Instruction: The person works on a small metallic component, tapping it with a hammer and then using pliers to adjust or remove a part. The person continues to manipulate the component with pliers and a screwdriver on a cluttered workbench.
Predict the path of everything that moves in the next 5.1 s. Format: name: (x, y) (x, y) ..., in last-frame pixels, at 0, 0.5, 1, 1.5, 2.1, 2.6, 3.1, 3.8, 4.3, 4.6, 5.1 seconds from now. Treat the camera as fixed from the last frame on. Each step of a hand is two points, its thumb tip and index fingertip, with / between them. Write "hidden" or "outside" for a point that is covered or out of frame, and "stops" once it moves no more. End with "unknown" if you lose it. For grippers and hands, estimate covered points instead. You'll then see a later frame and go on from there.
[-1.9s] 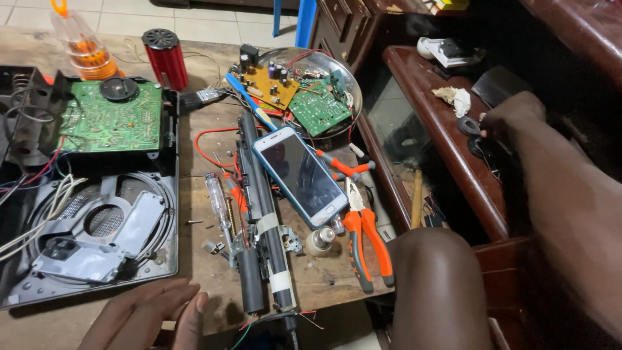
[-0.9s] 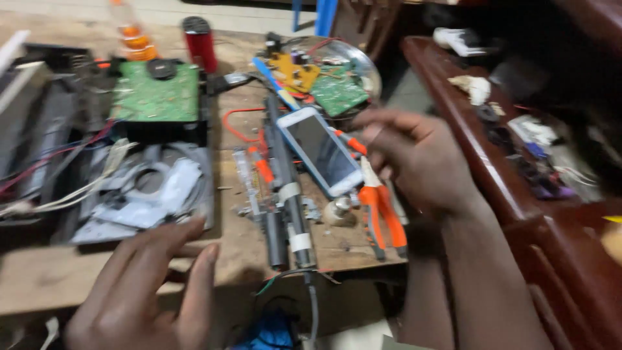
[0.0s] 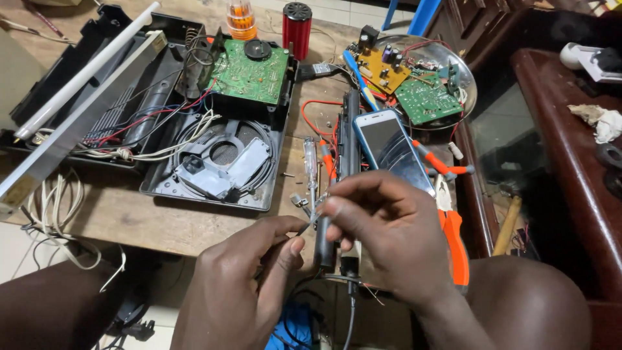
orange and grey pliers: (452, 228) (452, 228) (452, 228) (452, 228) (452, 228) (452, 228) (444, 229) (478, 244) (376, 256) (304, 275) (306, 272)
thin grey metal rod: (309, 224) (316, 217) (306, 237) (320, 242) (324, 245) (286, 232) (306, 235) (282, 231) (270, 205) (249, 208) (271, 227)
small clear plastic sleeve: hidden (353, 191) hidden hidden hidden (294, 198) (315, 213) (293, 204) (277, 189) (259, 187) (282, 215)
left hand: (295, 243)/(302, 227) (283, 243)/(283, 247) (297, 249)/(295, 256) (312, 260)/(334, 264) (307, 262)/(304, 282) (284, 260)/(294, 213) (291, 253)/(308, 229) (278, 247)/(294, 221) (258, 230)/(270, 212) (232, 226)/(240, 210) (253, 246)/(261, 237)
right hand: (327, 206)/(329, 198) (377, 174)/(382, 168) (313, 222)/(312, 217) (326, 214)/(317, 205) (333, 204)/(358, 235) (494, 134)/(483, 179) (441, 230)/(455, 244) (491, 245)/(489, 273) (379, 248)/(353, 267) (304, 293)/(282, 256) (305, 297)/(311, 276)

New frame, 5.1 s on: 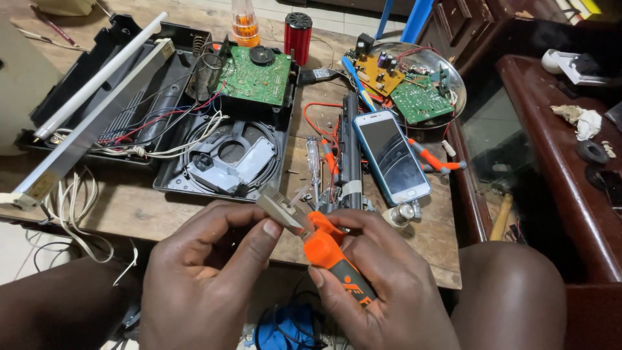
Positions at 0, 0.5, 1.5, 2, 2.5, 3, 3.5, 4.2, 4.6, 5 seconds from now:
orange and grey pliers: (324, 243) (331, 248) (294, 233) (303, 236) (322, 234) (319, 236) (313, 231) (299, 217) (273, 208) (269, 194)
thin grey metal rod: (288, 208) (300, 219) (241, 202) (221, 228) (288, 199) (280, 201) (286, 201) (256, 191) (241, 185) (244, 187)
small clear plastic sleeve: (297, 197) (311, 210) hidden hidden (299, 188) (290, 183) (296, 190) (265, 179) (249, 173) hidden
left hand: (272, 225)/(278, 218) (274, 237)/(284, 234) (253, 208)/(261, 183) (256, 202)/(260, 187) (274, 221)/(274, 219) (270, 219)/(275, 207) (262, 222)/(276, 219) (245, 210)/(254, 211) (228, 203)/(239, 216) (218, 192)/(228, 199)
right hand: (321, 269)/(325, 253) (320, 272)/(334, 251) (304, 256)/(303, 240) (304, 260)/(309, 243) (300, 265)/(307, 242) (308, 265)/(304, 237) (304, 260)/(314, 234) (270, 237)/(295, 209) (268, 229)/(287, 220) (289, 223)/(279, 190)

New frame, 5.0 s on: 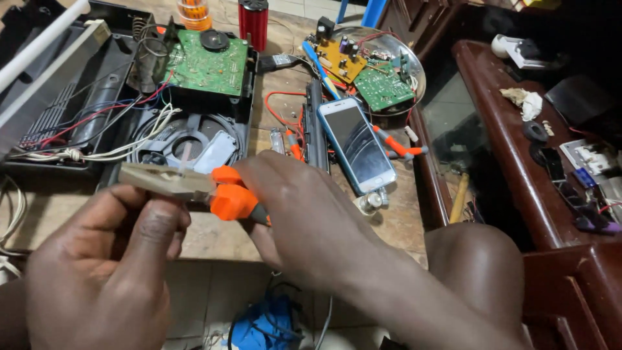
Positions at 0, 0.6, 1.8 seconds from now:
orange and grey pliers: (229, 194) (431, 223) (412, 239)
thin grey metal rod: (203, 187) (207, 190) (297, 242)
left hand: (173, 196)/(186, 201) (203, 211)/(210, 183) (286, 247)/(297, 244)
right hand: (256, 221)/(242, 188) (416, 230)/(429, 225) (315, 252)/(312, 227)

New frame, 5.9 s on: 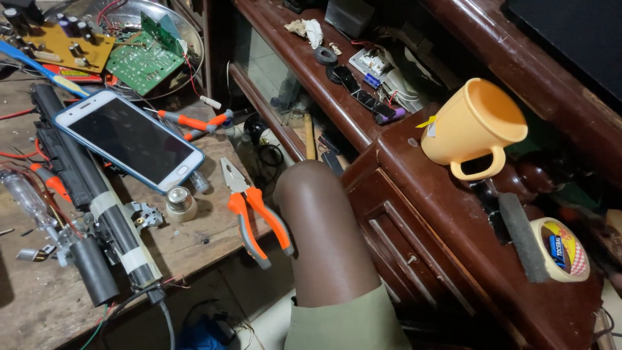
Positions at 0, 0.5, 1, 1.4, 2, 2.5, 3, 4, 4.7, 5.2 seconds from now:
orange and black utility knife: hidden hidden (194, 327) outside outside (108, 340) (101, 348) (95, 342) outside outside
thin grey metal rod: hidden hidden outside outside outside (17, 322) (12, 325) (3, 333) (6, 330) (9, 328)
small clear plastic sleeve: hidden hidden hidden hidden (6, 316) (26, 308) (27, 307) (26, 309) (27, 311) (33, 312)

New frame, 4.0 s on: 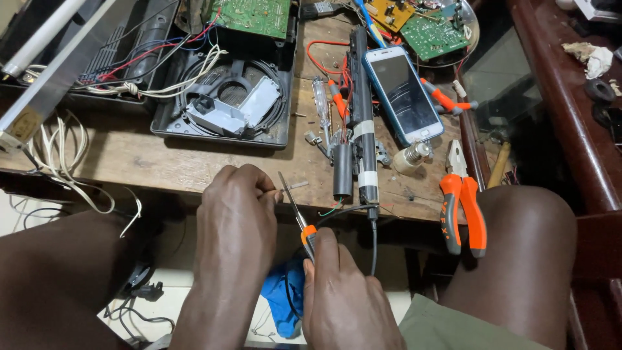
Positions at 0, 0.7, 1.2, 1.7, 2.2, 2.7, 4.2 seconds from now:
orange and black utility knife: (308, 233) (302, 236) (303, 240) (383, 215) (415, 216) (431, 212) (407, 217)
thin grey metal rod: (279, 192) (281, 190) (281, 190) (260, 177) (301, 131) (302, 140) (302, 140)
small clear plastic sleeve: (299, 185) (299, 186) (302, 189) (307, 189) (307, 189) hidden (356, 203)
left hand: (269, 192)/(269, 194) (250, 202)/(279, 200) (253, 198)/(275, 191) (251, 153)/(256, 143) (291, 157)/(293, 157) (295, 187)/(299, 191) (341, 199)/(332, 195)
right hand: (303, 266)/(317, 239) (295, 262)/(306, 253) (296, 269)/(309, 262) (339, 236)/(347, 231) (355, 246)/(357, 240) (384, 237)/(378, 229) (363, 215)/(368, 207)

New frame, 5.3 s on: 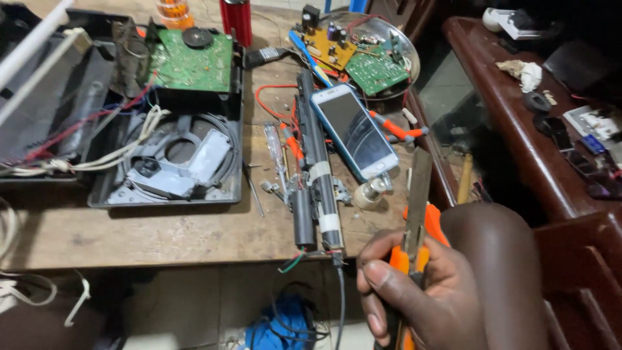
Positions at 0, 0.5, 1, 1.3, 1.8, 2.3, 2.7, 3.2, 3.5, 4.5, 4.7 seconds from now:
orange and black utility knife: (410, 258) (407, 255) (402, 256) (377, 257) (305, 288) (291, 288) (290, 283) (280, 260) (279, 262) (269, 238) (268, 239)
right hand: (367, 262)/(367, 274) (364, 262)/(364, 276) (363, 267)/(358, 263) (350, 269)/(340, 251) (302, 304)/(303, 254) (287, 306)/(288, 256) (284, 301)/(287, 252) (285, 304)/(286, 244) (284, 306)/(284, 239) (293, 313)/(280, 241) (285, 307)/(279, 243)

